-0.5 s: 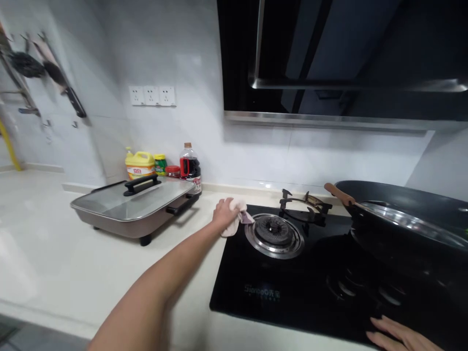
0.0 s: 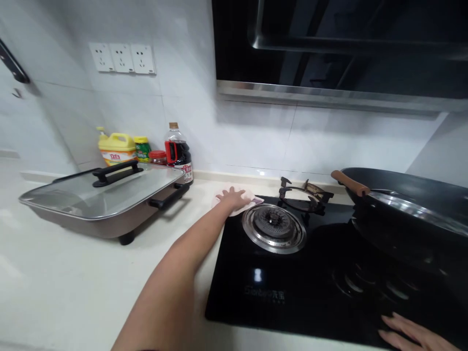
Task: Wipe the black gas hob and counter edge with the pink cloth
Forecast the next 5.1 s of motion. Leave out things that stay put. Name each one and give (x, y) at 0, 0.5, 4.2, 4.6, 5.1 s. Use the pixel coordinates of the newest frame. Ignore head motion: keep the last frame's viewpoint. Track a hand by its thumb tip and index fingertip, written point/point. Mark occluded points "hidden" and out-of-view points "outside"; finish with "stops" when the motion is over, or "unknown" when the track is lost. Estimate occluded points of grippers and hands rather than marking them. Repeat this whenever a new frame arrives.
pink cloth: (244, 201) (234, 272) outside (220, 350) (222, 339)
left hand: (253, 199)/(244, 192) (249, 295)/(245, 262) outside outside/(217, 348) outside/(232, 329)

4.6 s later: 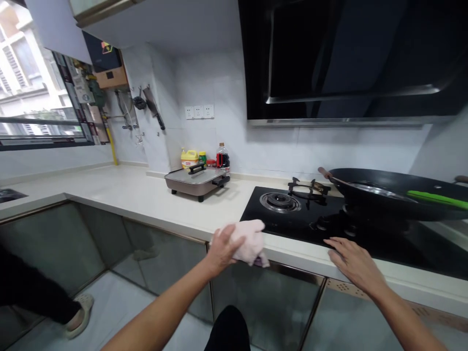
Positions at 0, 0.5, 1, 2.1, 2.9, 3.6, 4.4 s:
pink cloth: (244, 242) (245, 240) (301, 251) (343, 267) (355, 269) (402, 248) (370, 233)
left hand: (237, 258)/(243, 238) (243, 257)/(250, 235) (317, 279)/(320, 256) (235, 214)/(231, 216) (236, 218)/(233, 214) stops
right hand: (332, 250)/(323, 241) (330, 246)/(325, 239) (300, 279)/(301, 245) (362, 286)/(352, 255) (376, 269)/(358, 246) (395, 238)/(395, 237) (364, 226)/(366, 225)

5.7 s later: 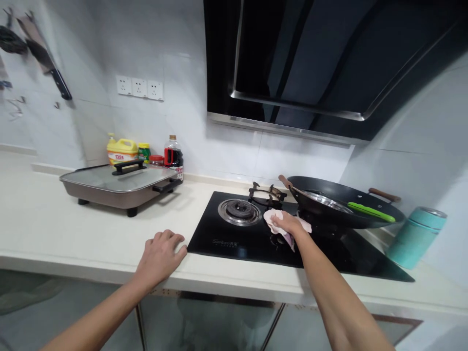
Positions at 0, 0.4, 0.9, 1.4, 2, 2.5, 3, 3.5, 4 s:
pink cloth: (284, 224) (278, 227) (252, 232) (280, 256) (360, 261) (331, 275) (405, 344) (295, 237) (289, 242)
right hand: (273, 216)/(280, 214) (272, 221)/(279, 216) (244, 235)/(247, 225) (293, 259)/(287, 249) (363, 247)/(361, 240) (325, 268)/(323, 263) (393, 321)/(392, 322) (307, 218)/(303, 220) (281, 217)/(287, 226)

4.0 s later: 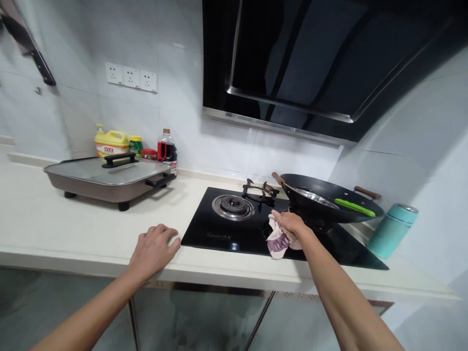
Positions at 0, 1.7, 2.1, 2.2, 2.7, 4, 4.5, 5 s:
pink cloth: (281, 237) (301, 255) (373, 266) (374, 265) (278, 267) (365, 282) (397, 327) (355, 317)
right hand: (274, 212)/(279, 222) (307, 256)/(298, 252) (375, 257)/(377, 259) (375, 259)/(377, 260) (278, 290)/(273, 272) (352, 294)/(360, 279) (399, 315)/(390, 306) (348, 294)/(353, 301)

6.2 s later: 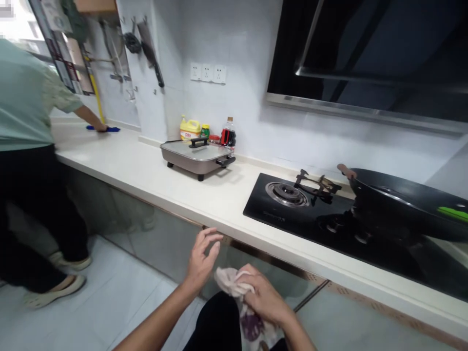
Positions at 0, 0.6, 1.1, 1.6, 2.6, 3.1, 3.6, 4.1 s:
pink cloth: (245, 302) (209, 269) (215, 250) (292, 279) (168, 227) (188, 211) (215, 192) (215, 202)
left hand: (219, 240)/(224, 237) (202, 250)/(212, 250) (216, 238)/(216, 237) (303, 271)/(284, 255) (164, 211)/(163, 213) unknown
right hand: (245, 294)/(233, 292) (252, 264)/(242, 241) (292, 245)/(289, 233) (294, 245)/(290, 231) (289, 243)/(286, 231) (289, 239)/(284, 230) stops

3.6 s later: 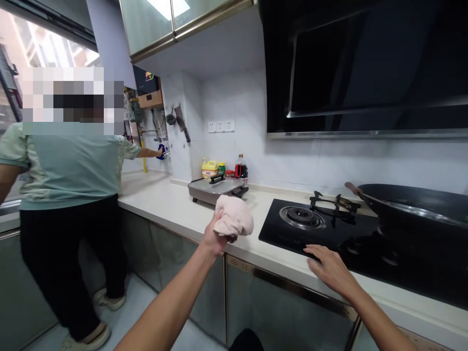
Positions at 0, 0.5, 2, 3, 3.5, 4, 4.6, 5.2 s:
pink cloth: (233, 217) (235, 228) (308, 281) (271, 268) (314, 284) (298, 278) (339, 294) (463, 322)
left hand: (224, 209)/(228, 209) (228, 213)/(222, 203) (316, 315)/(319, 293) (281, 284)/(279, 252) (329, 307)/(324, 268) (262, 226)/(264, 223) (258, 230)/(257, 231) (260, 229)/(259, 229)
right hand: (311, 260)/(303, 252) (312, 259)/(303, 252) (316, 248)/(307, 252) (312, 243)/(305, 251) (329, 247)/(319, 248) (296, 277)/(290, 256) (325, 287)/(324, 266) (456, 290)/(465, 294)

